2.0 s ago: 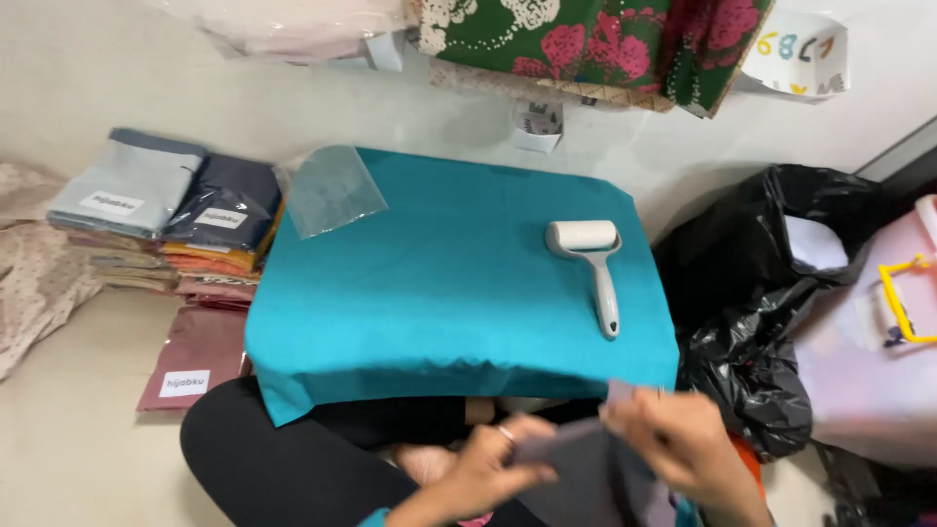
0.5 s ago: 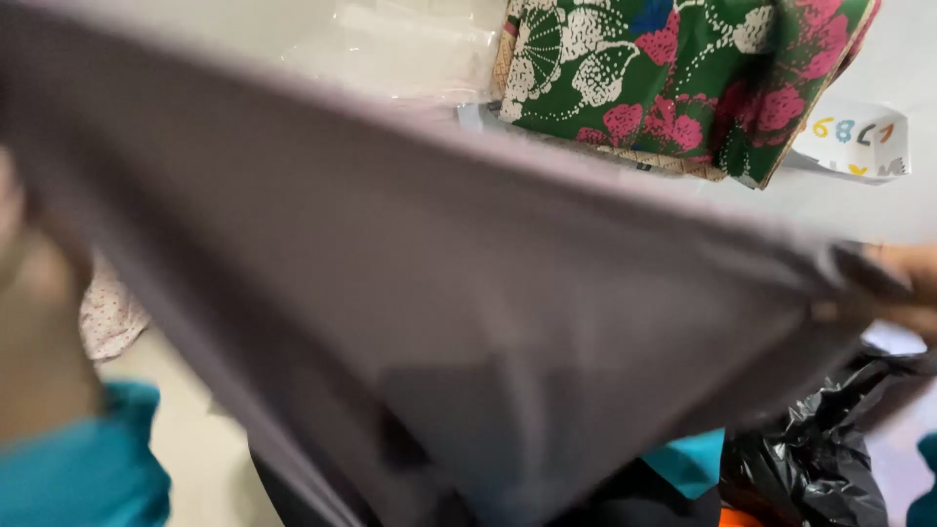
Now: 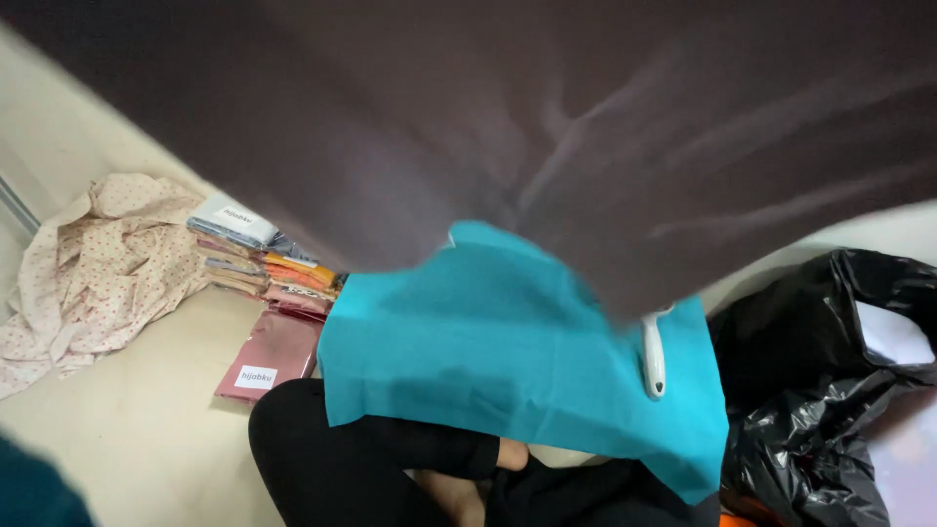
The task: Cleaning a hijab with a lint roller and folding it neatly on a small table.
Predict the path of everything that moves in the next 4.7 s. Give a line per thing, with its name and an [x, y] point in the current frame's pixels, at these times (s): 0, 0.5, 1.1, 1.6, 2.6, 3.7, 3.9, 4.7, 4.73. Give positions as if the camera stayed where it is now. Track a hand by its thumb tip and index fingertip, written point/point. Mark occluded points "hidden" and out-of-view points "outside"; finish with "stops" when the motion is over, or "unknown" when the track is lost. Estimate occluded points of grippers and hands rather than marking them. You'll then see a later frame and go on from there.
mauve hijab: hidden [461, 386] [448, 369] [463, 308] [463, 308] [479, 338] [476, 346] [449, 368] [448, 372]
gray and white lint roller: [650, 334] [650, 334] [622, 299] [661, 264] stops
clear plastic bag: [398, 205] [398, 205] [398, 205] [392, 203] [59, 2] hidden hidden hidden hidden

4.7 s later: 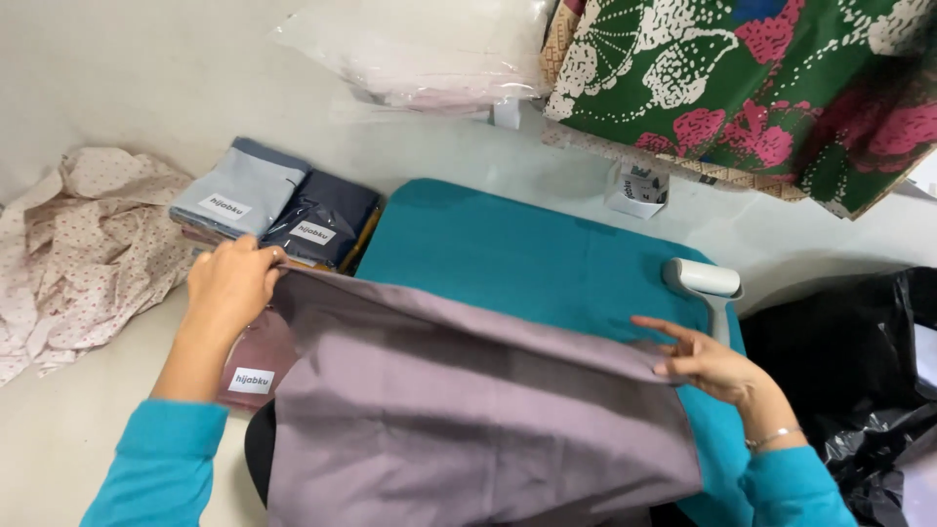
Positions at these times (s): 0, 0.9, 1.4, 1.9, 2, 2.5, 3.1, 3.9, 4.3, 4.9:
mauve hijab: [476, 407] [483, 443] [543, 334] [524, 324] [525, 325] [521, 341] [526, 367] [520, 342] stops
gray and white lint roller: [709, 294] [709, 294] [709, 294] [709, 294] [709, 294] [709, 294] [709, 294] [721, 292] [755, 332] [634, 350]
left hand: [275, 278]/[278, 265] [265, 471]/[242, 449] [422, 207]/[408, 171] [425, 245]/[406, 190] [402, 271]/[379, 218] [346, 412]/[343, 403] [283, 427]/[283, 428] [459, 354]/[455, 321] [466, 351]/[459, 313] [464, 352]/[457, 314]

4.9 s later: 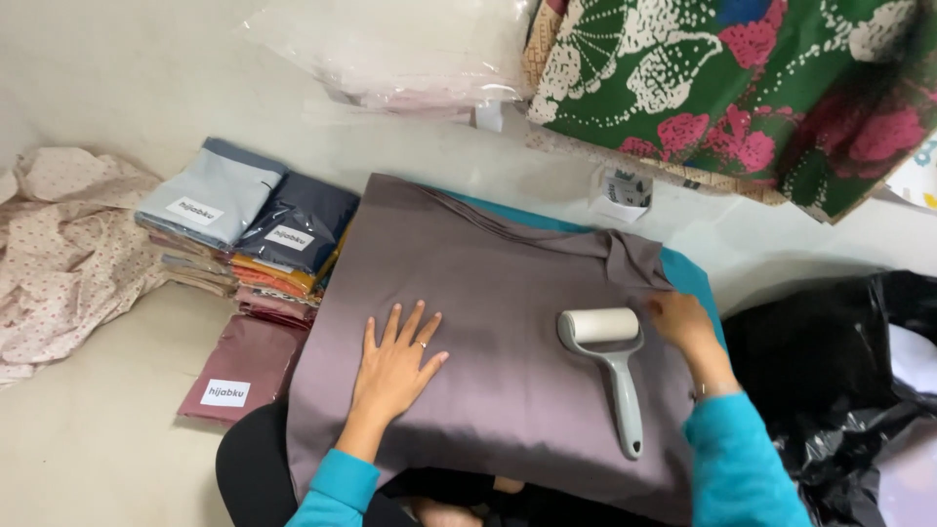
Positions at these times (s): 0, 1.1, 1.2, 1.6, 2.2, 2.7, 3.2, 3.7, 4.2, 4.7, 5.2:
gray and white lint roller: [608, 351] [608, 351] [608, 351] [608, 351] [608, 351] [615, 337] [455, 297] [407, 222] [409, 195] [417, 221] [474, 325]
left hand: [445, 357]/[437, 318] [446, 356]/[435, 315] [447, 356]/[436, 315] [447, 356]/[437, 315] [448, 356]/[437, 314] [451, 354]/[441, 314] [383, 316]/[367, 288] [382, 322]/[369, 298] [384, 326]/[370, 300] [383, 321]/[372, 299] [370, 319]/[361, 297]
right hand: [651, 310]/[642, 308] [650, 256]/[667, 256] [656, 251]/[666, 251] [678, 238]/[693, 217] [645, 291]/[654, 272] [633, 386]/[641, 340] [481, 329]/[473, 293] [414, 245]/[416, 220] [411, 218]/[417, 200] [419, 250]/[424, 230] [493, 370]/[484, 333]

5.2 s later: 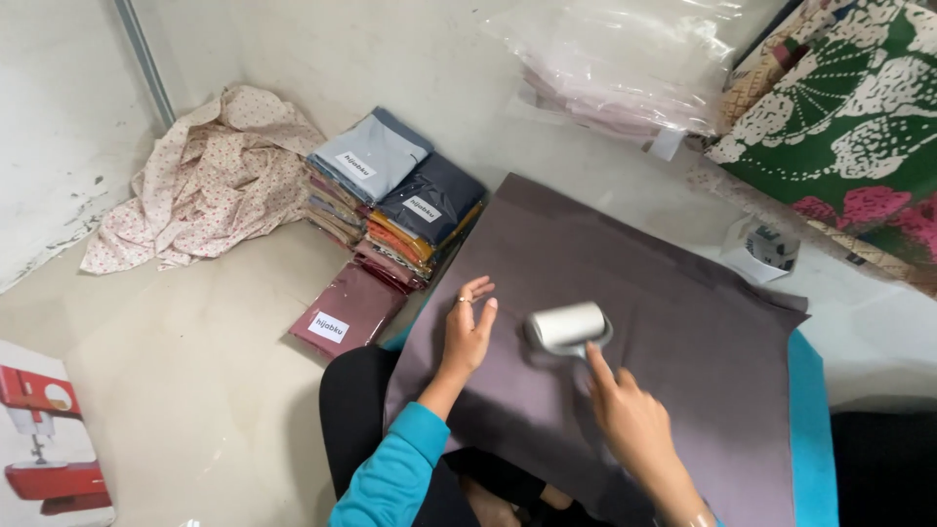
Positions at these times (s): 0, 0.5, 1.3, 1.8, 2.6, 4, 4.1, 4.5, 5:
gray and white lint roller: [575, 340] [520, 279] [581, 309] [591, 227] [652, 296] [745, 321] [754, 319] [756, 371] [761, 371]
left hand: [492, 302]/[487, 280] [448, 293]/[445, 271] [527, 327]/[517, 288] [539, 341]/[525, 296] [539, 343]/[524, 298] [535, 341]/[519, 295] stops
right hand: [591, 387]/[590, 350] [544, 312]/[538, 289] [586, 346]/[592, 314] [588, 253]/[597, 235] [651, 326]/[663, 307] [736, 348]/[750, 334] [742, 345]/[758, 331] [743, 407]/[758, 390] [755, 403]/[767, 386]

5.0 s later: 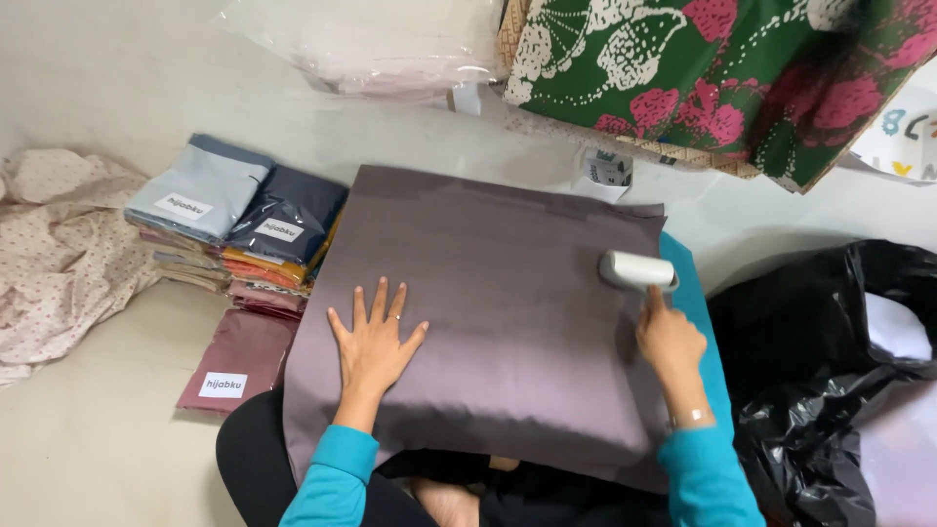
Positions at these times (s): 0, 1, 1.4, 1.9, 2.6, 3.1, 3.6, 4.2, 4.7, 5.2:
gray and white lint roller: [643, 280] [668, 322] [547, 271] [352, 263] [560, 286] [417, 307] [372, 315] [606, 376] [531, 245] [541, 255]
left hand: [425, 326]/[401, 291] [373, 325]/[345, 287] [362, 320]/[336, 291] [328, 307]/[291, 281] [314, 313]/[290, 283] [280, 329]/[260, 289] [317, 322]/[289, 280] [376, 331]/[336, 287] stops
right hand: [644, 311]/[651, 291] [709, 358]/[696, 326] [587, 282]/[573, 270] [402, 256]/[377, 252] [607, 299]/[580, 278] [468, 316]/[442, 302] [426, 326]/[397, 314] [659, 416]/[630, 381] [551, 276]/[546, 253] [555, 290]/[556, 267]

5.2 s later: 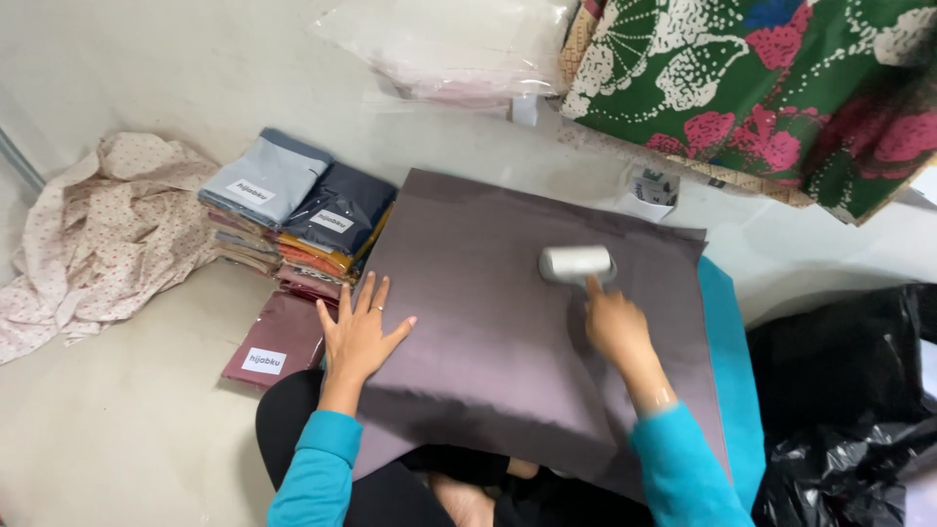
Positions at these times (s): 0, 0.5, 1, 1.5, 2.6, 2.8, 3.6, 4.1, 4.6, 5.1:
gray and white lint roller: [581, 272] [642, 378] [656, 257] [682, 400] [679, 283] [698, 332] [510, 319] [391, 308] [541, 350] [606, 373]
left hand: [412, 322]/[387, 282] [412, 322]/[383, 278] [411, 321]/[385, 284] [412, 321]/[387, 284] [411, 323]/[385, 287] [412, 324]/[385, 286] [353, 299]/[346, 266] [353, 309]/[327, 262] [424, 329]/[401, 286] [420, 309]/[390, 273]
right hand: [592, 308]/[595, 286] [647, 427]/[657, 385] [656, 285]/[665, 265] [681, 450]/[692, 415] [683, 320]/[689, 297] [717, 380]/[716, 349] [560, 335]/[532, 318] [446, 319]/[413, 305] [596, 378]/[563, 354] [657, 417]/[626, 375]

